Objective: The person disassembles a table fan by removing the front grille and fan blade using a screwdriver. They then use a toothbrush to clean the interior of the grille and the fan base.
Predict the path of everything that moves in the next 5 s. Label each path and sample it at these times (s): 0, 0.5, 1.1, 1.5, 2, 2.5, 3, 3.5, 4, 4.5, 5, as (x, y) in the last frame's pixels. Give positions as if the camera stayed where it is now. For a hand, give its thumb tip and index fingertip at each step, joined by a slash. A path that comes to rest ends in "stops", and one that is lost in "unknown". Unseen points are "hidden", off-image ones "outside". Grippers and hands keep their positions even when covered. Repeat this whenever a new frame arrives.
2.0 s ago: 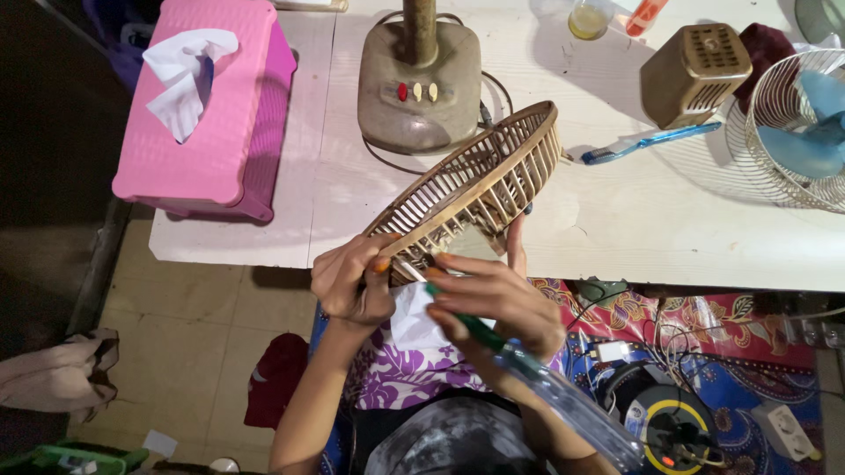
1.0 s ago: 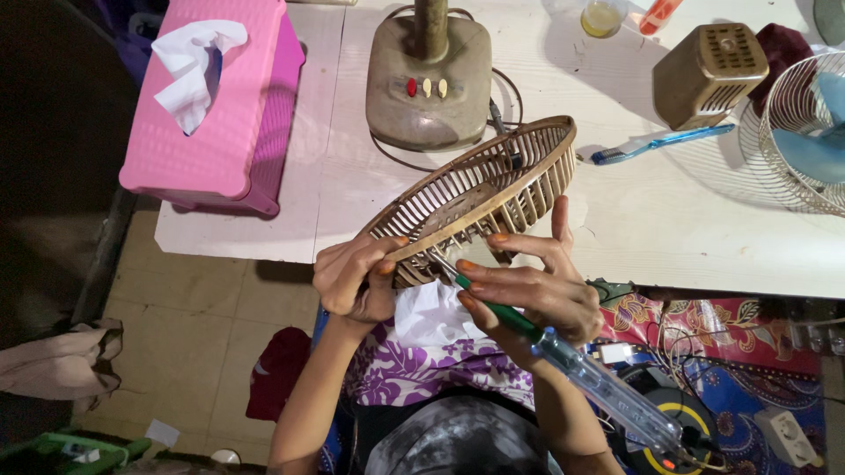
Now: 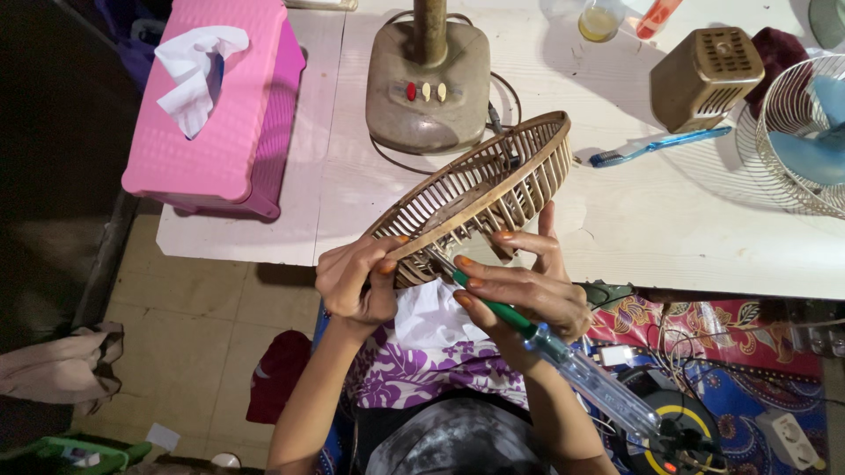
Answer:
green screwdriver with clear blue handle: (544, 343) (548, 342) (549, 342) (552, 342) (549, 340) (557, 338) (554, 335) (554, 337) (560, 360) (531, 367) (542, 357)
left hand: (389, 254)/(388, 249) (391, 254)/(390, 250) (390, 255)/(391, 250) (387, 252)/(389, 247) (383, 254)/(386, 250) (384, 256)/(386, 249) (386, 258)/(390, 251) (382, 264)/(388, 250) (376, 269)/(383, 250) (372, 270)/(378, 251) (374, 276)/(382, 255)
right hand: (457, 289)/(473, 291) (459, 288)/(475, 292) (460, 290)/(473, 291) (462, 293)/(475, 294) (456, 296)/(473, 291) (461, 298)/(475, 290) (455, 294)/(472, 287) (455, 301)/(470, 290) (484, 315)/(500, 318) (444, 324)/(462, 322) (451, 315)/(469, 316)

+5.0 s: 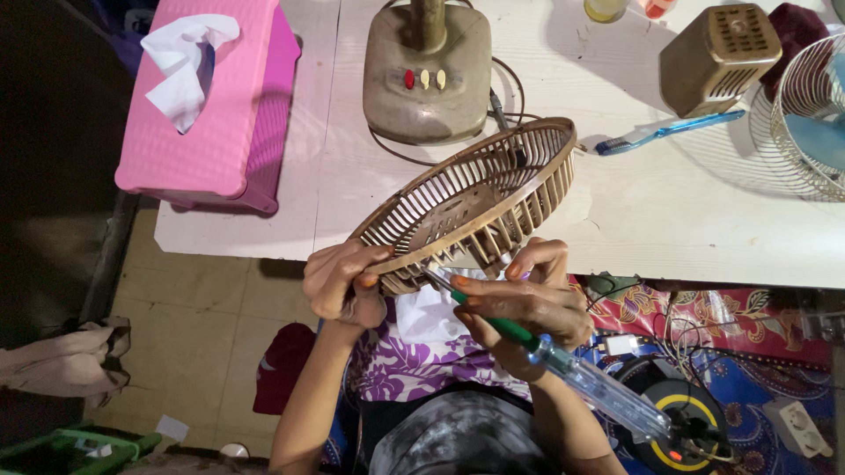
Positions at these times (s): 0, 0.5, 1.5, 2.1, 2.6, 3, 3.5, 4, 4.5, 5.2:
brown fan grille: (469, 205) (468, 203) (482, 174) (482, 170) (482, 173) (481, 171) (481, 172) (481, 173) (481, 172) (461, 187)
green screwdriver with clear blue handle: (545, 354) (541, 343) (544, 330) (548, 322) (548, 321) (536, 324) (544, 325) (536, 327) (544, 323) (543, 314)
left hand: (371, 273)/(380, 251) (370, 270)/(379, 251) (387, 235)/(398, 218) (389, 231)/(397, 214) (389, 236)/(396, 216) (393, 229)/(398, 216) (391, 232)/(399, 219) (391, 230)/(400, 218) (391, 234)/(399, 218) (385, 303)/(390, 278)
right hand: (451, 312)/(469, 313) (451, 303)/(465, 300) (464, 256)/(479, 252) (468, 246)/(482, 247) (465, 248)/(483, 254) (461, 256)/(478, 257) (460, 254)/(472, 252) (461, 255)/(476, 257) (464, 254)/(483, 256) (489, 290)/(490, 279)

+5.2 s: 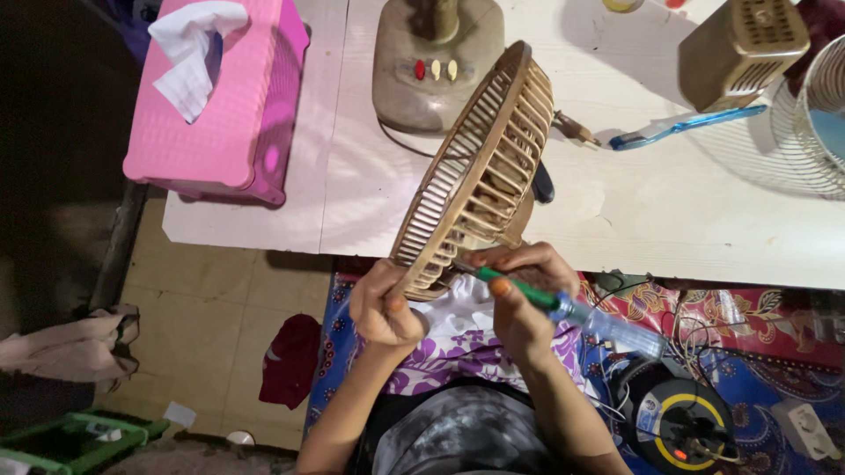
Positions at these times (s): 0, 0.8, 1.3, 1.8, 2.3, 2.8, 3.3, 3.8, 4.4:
brown fan grille: (478, 174) (497, 187) (500, 182) (502, 183) (498, 181) (495, 179) (502, 177) (364, 173) (439, 110)
green screwdriver with clear blue handle: (560, 307) (577, 325) (582, 335) (588, 331) (577, 335) (580, 344) (544, 358) (683, 277) (615, 86)
left hand: (397, 293)/(402, 267) (413, 295)/(410, 281) (410, 304)/(411, 282) (419, 288)/(413, 283) (413, 291)/(410, 279) (400, 287)/(400, 284) (407, 287)/(408, 279) (229, 293)/(245, 238) (323, 139)/(359, 127)
right hand: (505, 282)/(506, 270) (511, 301)/(517, 302) (505, 297)/(510, 298) (513, 286)/(522, 298) (514, 291)/(516, 295) (523, 297)/(531, 297) (481, 317)/(499, 318) (620, 233)/(618, 240) (605, 110)/(622, 91)

